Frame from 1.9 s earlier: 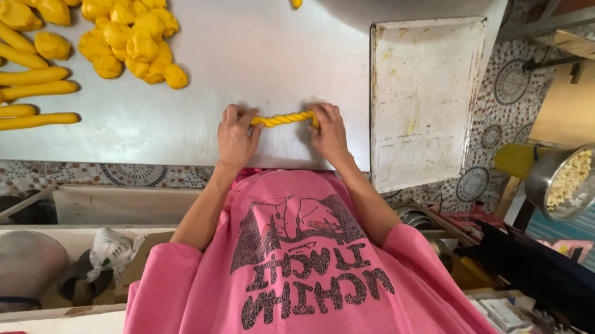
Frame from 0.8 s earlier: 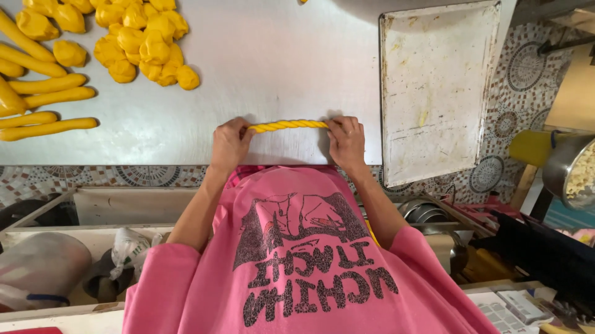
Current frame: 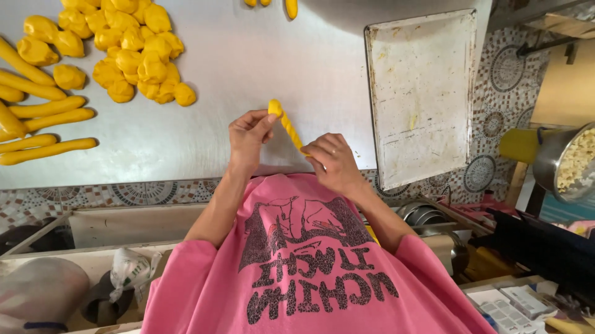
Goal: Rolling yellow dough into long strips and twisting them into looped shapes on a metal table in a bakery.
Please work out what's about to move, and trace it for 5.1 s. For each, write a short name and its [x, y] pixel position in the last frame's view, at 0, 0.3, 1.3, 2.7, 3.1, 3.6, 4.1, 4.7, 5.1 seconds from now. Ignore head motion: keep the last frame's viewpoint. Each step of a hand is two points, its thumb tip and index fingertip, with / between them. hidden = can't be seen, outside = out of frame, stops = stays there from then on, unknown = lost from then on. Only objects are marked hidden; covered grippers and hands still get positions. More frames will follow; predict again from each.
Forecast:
yellow dough rope: [288, 127] [288, 127] [266, 143] [248, 135] [246, 133] [246, 131] [239, 128] [240, 132] [235, 140]
left hand: [276, 115]/[275, 113] [273, 126]/[272, 126] [259, 130]/[260, 140] [237, 130]/[233, 125] [239, 135]/[232, 121] [242, 138]/[243, 131] [232, 126]/[234, 125] [235, 135]/[234, 130] [223, 142]/[222, 136]
right hand: [306, 153]/[304, 151] [296, 147]/[294, 140] [267, 147]/[268, 134] [259, 152]/[257, 142] [244, 137]/[243, 126] [246, 135]/[246, 130] [247, 130]/[243, 117] [234, 135]/[237, 131] [240, 167]/[230, 153]

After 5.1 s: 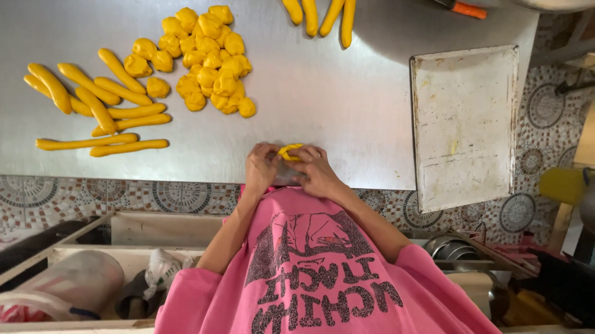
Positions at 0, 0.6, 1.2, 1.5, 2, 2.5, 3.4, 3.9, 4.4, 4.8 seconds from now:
yellow dough rope: [290, 152] [296, 153] [307, 154] [308, 153] [315, 154] [324, 152] [378, 140] [443, 72] [454, 67] [449, 70]
left hand: [278, 154]/[278, 148] [292, 157]/[281, 156] [301, 155]/[289, 148] [290, 155]/[282, 146] [308, 154]/[300, 148] [322, 156]/[317, 139] [367, 140]/[367, 131] [431, 75]/[432, 64] [441, 67]/[443, 64] [435, 70]/[435, 69]
right hand: [293, 177]/[285, 163] [303, 156]/[308, 149] [321, 153]/[326, 145] [322, 157]/[330, 148] [322, 155]/[328, 149] [332, 154]/[340, 143] [388, 136]/[399, 125] [457, 73]/[467, 65] [473, 65]/[477, 62] [465, 67]/[468, 66]

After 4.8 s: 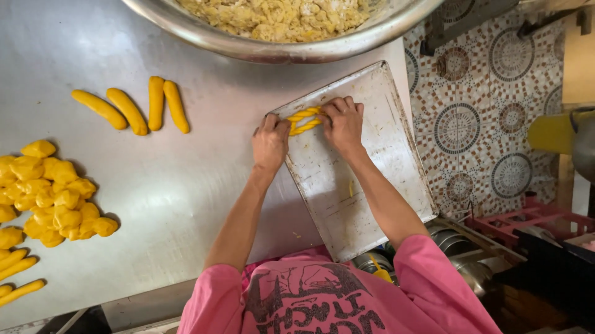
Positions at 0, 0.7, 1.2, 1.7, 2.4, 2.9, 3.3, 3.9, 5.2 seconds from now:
yellow dough rope: [177, 106] [172, 98] [204, 248] [197, 237] [194, 225] [185, 217] [205, 255] [192, 241] [180, 249]
left hand: [288, 128]/[287, 127] [190, 112]/[164, 111] [195, 263]/[195, 253] [201, 229]/[188, 206] [181, 227]/[160, 203] [151, 225]/[124, 204] [199, 288]/[181, 264] [136, 269]/[107, 254] [178, 273]/[159, 247]
right hand: [317, 115]/[321, 113] [314, 152]/[318, 145] [221, 248]/[211, 243] [185, 238]/[188, 209] [186, 231]/[190, 194] [194, 207]/[200, 171] [200, 286]/[196, 258] [220, 227]/[229, 193] [186, 266]/[174, 240]

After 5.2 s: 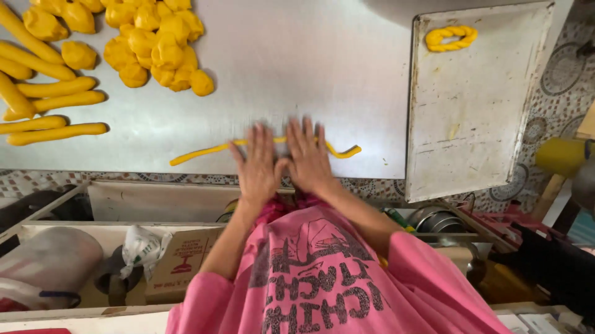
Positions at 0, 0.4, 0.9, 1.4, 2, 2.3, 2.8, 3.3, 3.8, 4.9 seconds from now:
yellow dough rope: [277, 140] [270, 152] [269, 156] [268, 103] [272, 107] [277, 150] [273, 139] [294, 144] [259, 152] outside
left hand: [291, 159]/[271, 127] [236, 169]/[207, 139] [193, 167]/[165, 137] [178, 111]/[139, 85] [173, 115]/[137, 89] [275, 178]/[260, 150] [268, 156]/[250, 127] [285, 152]/[283, 145] [142, 137]/[144, 124] unknown
right hand: [283, 159]/[287, 125] [310, 168]/[323, 133] [347, 171]/[359, 140] [342, 87]/[365, 50] [353, 105]/[373, 70] [297, 182]/[304, 151] [289, 163]/[302, 126] [393, 140]/[398, 134] [538, 197]/[530, 193] [356, 94]/[362, 85]

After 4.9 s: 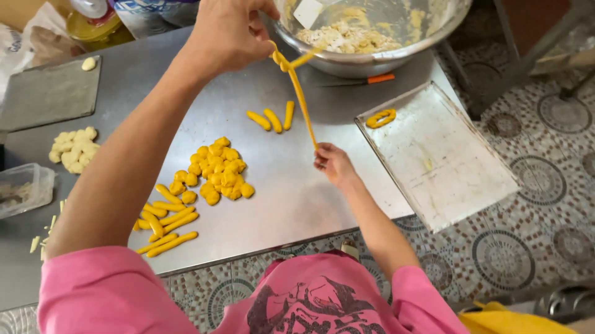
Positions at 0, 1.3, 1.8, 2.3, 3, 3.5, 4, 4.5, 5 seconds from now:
yellow dough rope: [290, 71] [186, 58] [173, 65] [197, 96] [307, 198] [303, 205] stops
right hand: [318, 152]/[318, 146] [263, 119]/[260, 115] [237, 126]/[232, 122] [259, 137]/[253, 130] [335, 195]/[331, 187] [334, 197]/[334, 186] [324, 196]/[330, 173] [333, 199]/[335, 182] [319, 220]/[316, 215]

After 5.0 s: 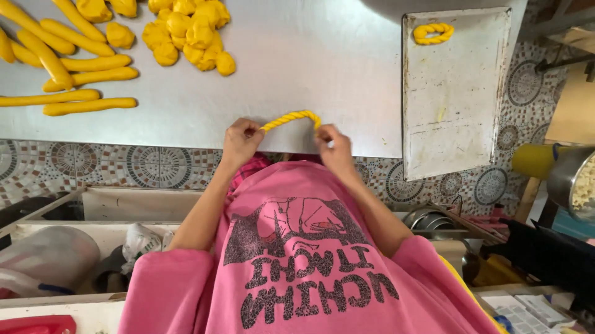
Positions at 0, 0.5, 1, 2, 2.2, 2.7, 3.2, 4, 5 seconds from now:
yellow dough rope: [296, 115] [282, 121] [267, 132] [273, 129] [270, 129] [266, 125] [263, 127] [283, 126] [291, 123]
left hand: [263, 132]/[260, 131] [264, 133]/[263, 132] [269, 137]/[265, 133] [266, 134]/[270, 131] [266, 130]/[268, 126] [266, 132]/[266, 121] [266, 138]/[260, 130] [273, 133]/[267, 136] [287, 124]/[285, 125]
right hand: [313, 139]/[313, 133] [270, 136]/[273, 132] [266, 132]/[271, 133] [274, 126]/[277, 126] [274, 127]/[277, 125] [267, 126]/[269, 125] [265, 131]/[264, 132] [287, 124]/[292, 115] [291, 118]/[292, 115]

